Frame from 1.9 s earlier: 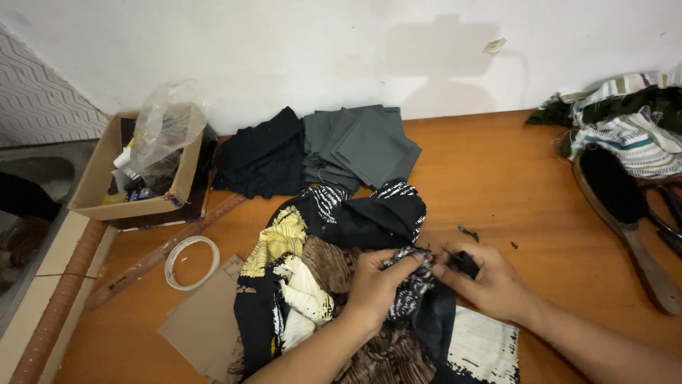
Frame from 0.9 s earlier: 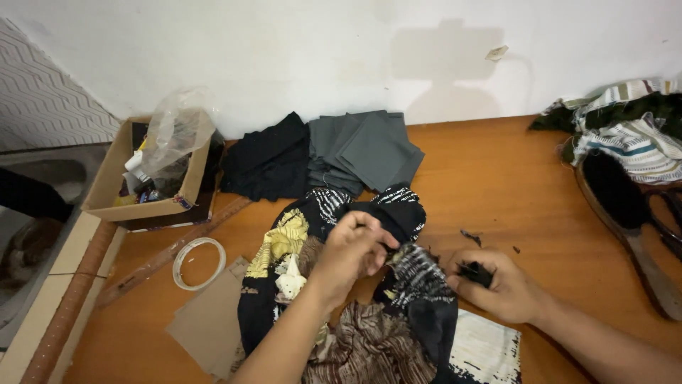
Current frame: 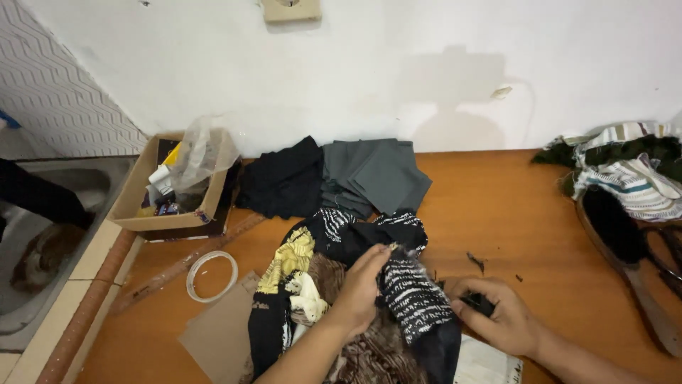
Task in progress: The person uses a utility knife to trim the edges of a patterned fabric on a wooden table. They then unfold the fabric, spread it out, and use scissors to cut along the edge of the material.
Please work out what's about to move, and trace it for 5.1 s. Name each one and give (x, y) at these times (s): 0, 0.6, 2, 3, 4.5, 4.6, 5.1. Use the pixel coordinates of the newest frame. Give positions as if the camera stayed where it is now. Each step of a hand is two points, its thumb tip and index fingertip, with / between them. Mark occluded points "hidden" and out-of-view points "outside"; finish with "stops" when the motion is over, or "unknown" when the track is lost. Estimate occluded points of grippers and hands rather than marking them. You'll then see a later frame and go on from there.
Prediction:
small black thread snips: (476, 303) (472, 298) (457, 304) (453, 301) (450, 300) (450, 300) (456, 307)
left hand: (378, 294)/(387, 249) (401, 253)/(422, 266) (416, 277)/(395, 262) (425, 284)/(413, 259) (427, 286)/(415, 261) (426, 286)/(416, 260) (429, 288)/(413, 246)

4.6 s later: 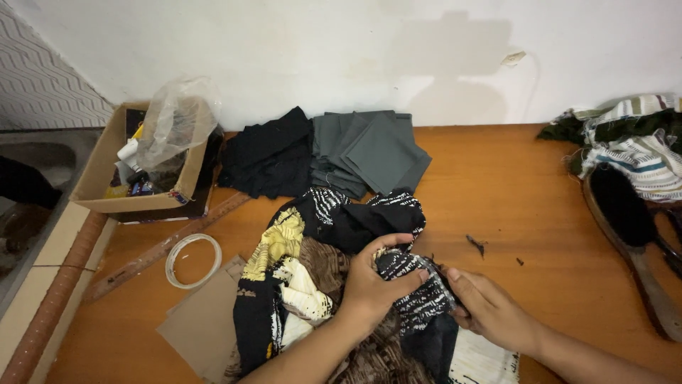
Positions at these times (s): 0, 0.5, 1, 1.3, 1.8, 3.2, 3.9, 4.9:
left hand: (426, 271)/(414, 243) (429, 274)/(411, 227) (430, 274)/(408, 226) (432, 274)/(411, 227) (433, 276)/(414, 231) (430, 271)/(407, 225) (437, 277)/(417, 231) (438, 278)/(422, 232)
right hand: (447, 272)/(457, 306) (448, 272)/(457, 303) (447, 273)/(454, 302) (449, 273)/(451, 304) (448, 271)/(449, 305) (450, 272)/(457, 305) (449, 306)/(442, 257) (449, 271)/(417, 269)

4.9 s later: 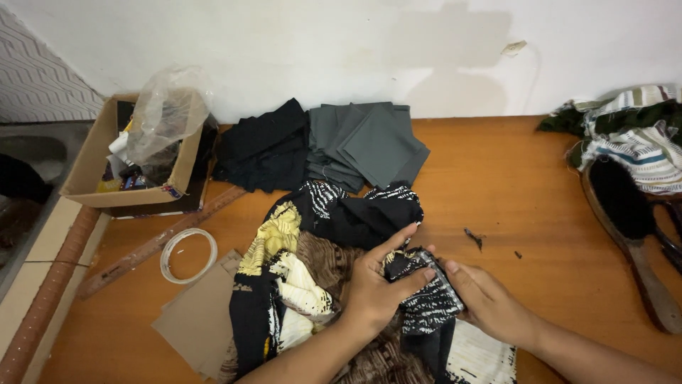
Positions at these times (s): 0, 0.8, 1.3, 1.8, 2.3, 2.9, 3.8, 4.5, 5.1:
small black thread snips: (448, 277) (463, 258) (466, 263) (464, 267) (468, 257) (440, 277) (463, 273) (463, 272) (470, 268)
left hand: (435, 272)/(419, 226) (428, 272)/(420, 229) (418, 263)/(426, 259) (416, 256)/(420, 267) (437, 275)/(439, 266) (415, 263)/(412, 258) (416, 262)/(422, 263) (413, 260)/(413, 250) (438, 280)/(438, 266)
right hand: (447, 265)/(414, 263) (450, 263)/(467, 290) (440, 273)/(443, 279) (437, 279)/(443, 286) (447, 264)/(445, 266) (444, 274)/(431, 299) (441, 277)/(427, 279) (440, 274)/(430, 279) (450, 268)/(447, 274)

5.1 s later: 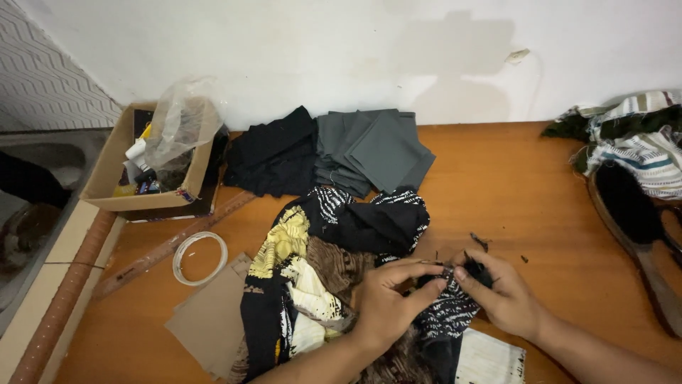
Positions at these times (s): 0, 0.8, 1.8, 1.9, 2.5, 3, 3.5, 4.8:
small black thread snips: (476, 271) (457, 266) (452, 267) (452, 267) (455, 267) (454, 268) stops
left hand: (444, 282)/(444, 268) (434, 273)/(422, 245) (444, 281)/(435, 260) (444, 280)/(435, 260) (441, 278)/(437, 262) (439, 276)/(436, 263) (445, 283)/(444, 269) (450, 290)/(445, 271)
right hand: (456, 271)/(453, 277) (468, 261)/(482, 297) (464, 262)/(488, 295) (464, 262)/(489, 295) (465, 260)/(490, 295) (463, 260)/(490, 292) (461, 263)/(489, 296) (460, 264)/(485, 297)

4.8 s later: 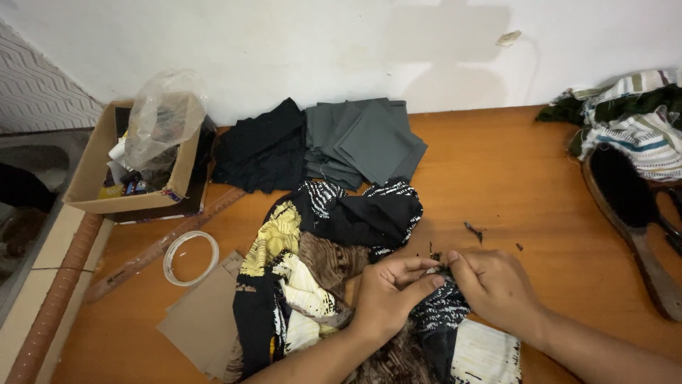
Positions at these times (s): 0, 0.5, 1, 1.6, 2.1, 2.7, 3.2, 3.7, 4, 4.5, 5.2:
small black thread snips: (443, 262) (443, 263) (443, 263) (442, 261) (472, 249) (477, 251) (458, 263) (445, 261) (442, 260) (445, 259) (475, 256)
left hand: (443, 281)/(438, 263) (443, 280)/(439, 263) (444, 281)/(440, 265) (444, 281)/(440, 266) (439, 271)/(435, 255) (450, 286)/(439, 264) (432, 267)/(430, 257) (435, 269)/(433, 257) (434, 269)/(431, 256) (443, 274)/(439, 254) (428, 256)/(410, 211)
right hand: (452, 255)/(478, 287) (452, 254)/(477, 288) (451, 256)/(474, 290) (449, 255)/(468, 290) (474, 223)/(456, 270) (443, 261)/(443, 273) (460, 244)/(458, 287) (450, 250)/(473, 280) (450, 253)/(473, 281) (450, 246)/(462, 287) (441, 277)/(476, 269)

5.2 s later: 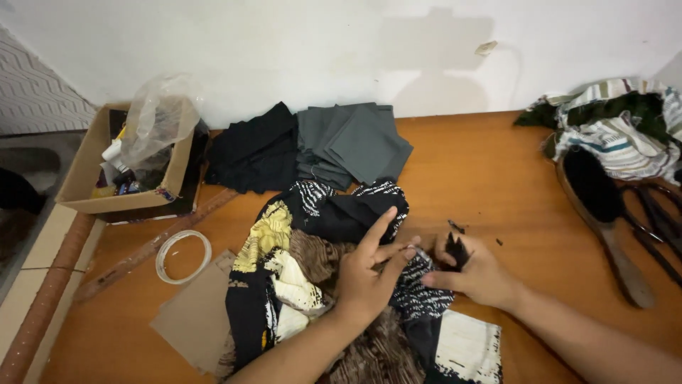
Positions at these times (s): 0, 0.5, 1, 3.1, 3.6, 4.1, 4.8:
black, brown and cream patterned fabric: (330, 277) (354, 298) (351, 292) (389, 279) (393, 291) (376, 296) (388, 331)
small black thread snips: (456, 251) (504, 196) (514, 188) hidden hidden outside outside
left hand: (412, 250)/(395, 209) outside/(480, 359) outside/(352, 376) (436, 140)/(393, 55) outside/(370, 318) outside outside
right hand: (425, 272)/(457, 263) (467, 196)/(492, 210) (481, 199)/(502, 206) unknown

